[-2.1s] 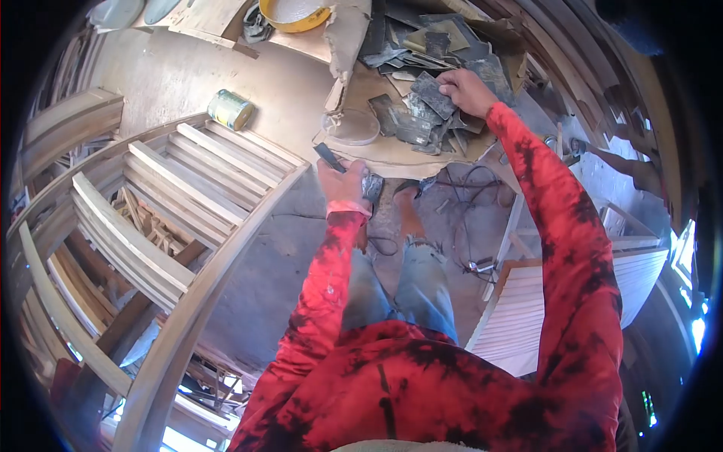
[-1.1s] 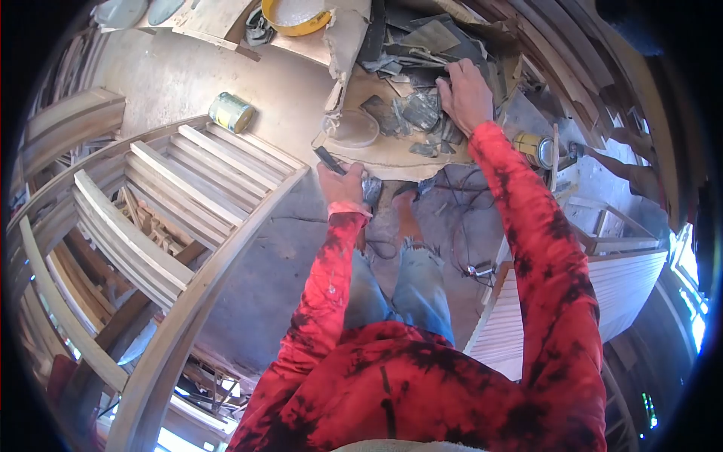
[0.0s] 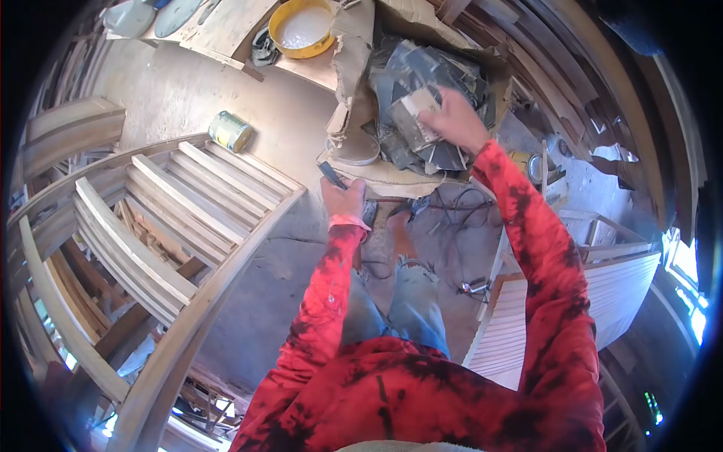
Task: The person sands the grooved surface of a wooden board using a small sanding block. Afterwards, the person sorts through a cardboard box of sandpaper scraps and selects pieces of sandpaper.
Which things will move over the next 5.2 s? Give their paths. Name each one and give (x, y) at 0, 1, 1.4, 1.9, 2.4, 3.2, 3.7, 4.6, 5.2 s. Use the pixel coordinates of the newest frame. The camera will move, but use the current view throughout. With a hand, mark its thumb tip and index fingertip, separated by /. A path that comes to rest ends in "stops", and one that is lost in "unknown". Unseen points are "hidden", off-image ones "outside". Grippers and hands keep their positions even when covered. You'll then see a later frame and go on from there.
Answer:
small folded dark sandpaper: (332, 175) (332, 177) (331, 176) (331, 179) (395, 153) hidden hidden (329, 237) (340, 218)
tan printed sandpaper piece: (418, 110) (468, 71) (459, 79) stops
dark square sandpaper piece: hidden hidden hidden (457, 126) (430, 132) (411, 138) (413, 153) (403, 164) (403, 164)
left hand: (359, 180)/(342, 175) (360, 181)/(343, 179) (354, 178)/(336, 177) (355, 180)/(336, 180) (427, 159)/(403, 148) (431, 149)/(426, 142) (415, 152)/(393, 176) (346, 241)/(336, 236) (357, 218)/(349, 217)
right hand: (422, 116)/(425, 97) (467, 86)/(484, 84) (433, 146)/(448, 142) (468, 135)/(462, 131) (447, 148)/(449, 150) (438, 155)/(428, 157) (429, 129)/(433, 106) (402, 113)/(402, 89) (427, 83)/(423, 72)

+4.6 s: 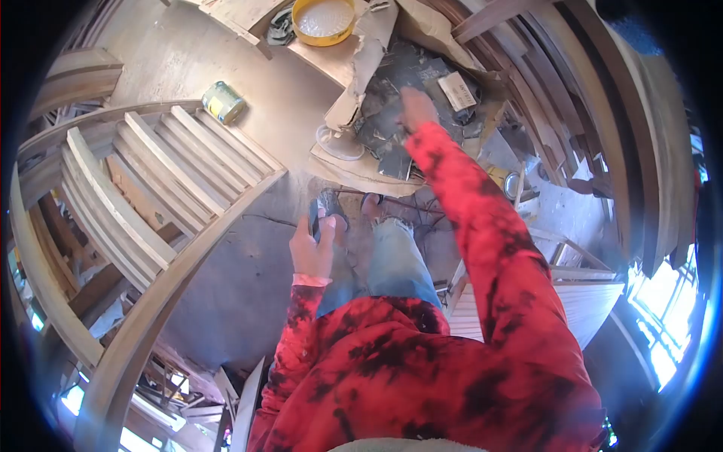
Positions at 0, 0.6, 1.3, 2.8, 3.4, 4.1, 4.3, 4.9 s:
small folded dark sandpaper: (315, 218) (328, 202) (329, 203) (326, 210) (333, 205) (336, 205) (335, 204) (339, 211)
gray rectangular sandpaper sheet: hidden (410, 94) hidden (384, 123) (384, 123) (384, 123) (394, 125) hidden
left hand: (331, 224)/(322, 218) (344, 205)/(336, 203) (350, 203)/(337, 197) (343, 212)/(331, 205) (349, 209)/(341, 203) (355, 205)/(342, 198) (352, 206)/(340, 198) (357, 209)/(345, 205)
right hand: (398, 115)/(403, 94) (428, 94)/(427, 83) (395, 127)/(404, 106) (415, 72)/(418, 70) (421, 153)/(424, 146) (418, 136)/(410, 127) (416, 128)/(413, 123) (390, 75)/(401, 69)

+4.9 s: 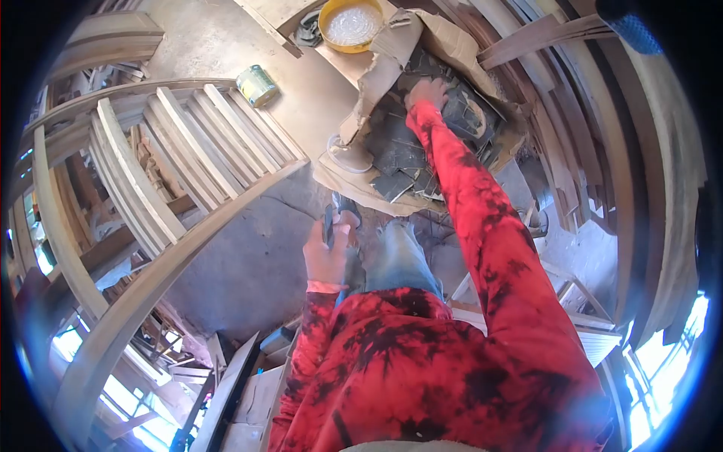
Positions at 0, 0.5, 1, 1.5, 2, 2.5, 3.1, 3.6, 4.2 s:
small folded dark sandpaper: (329, 225) (322, 224) (309, 238) (308, 240) (309, 227) (367, 166) (391, 166) (403, 159) (407, 192)
worn curved gray sandpaper piece: hidden hidden hidden hidden (431, 110) (397, 173) (418, 181) (463, 210) (402, 333)
left hand: (345, 227)/(336, 220) (337, 228)/(329, 219) (321, 240)/(315, 231) (323, 242)/(316, 234) (327, 230)/(321, 220) (393, 179)/(384, 172) (420, 174)/(409, 173) (410, 162)/(408, 162) (403, 205)/(416, 197)
right hand: (412, 91)/(423, 86) (418, 107)/(427, 101) (429, 100)/(433, 84) (412, 91)/(426, 85) (442, 106)/(440, 108) (418, 170)/(413, 165) (422, 183)/(415, 177) (467, 206)/(462, 203) (404, 341)/(420, 332)

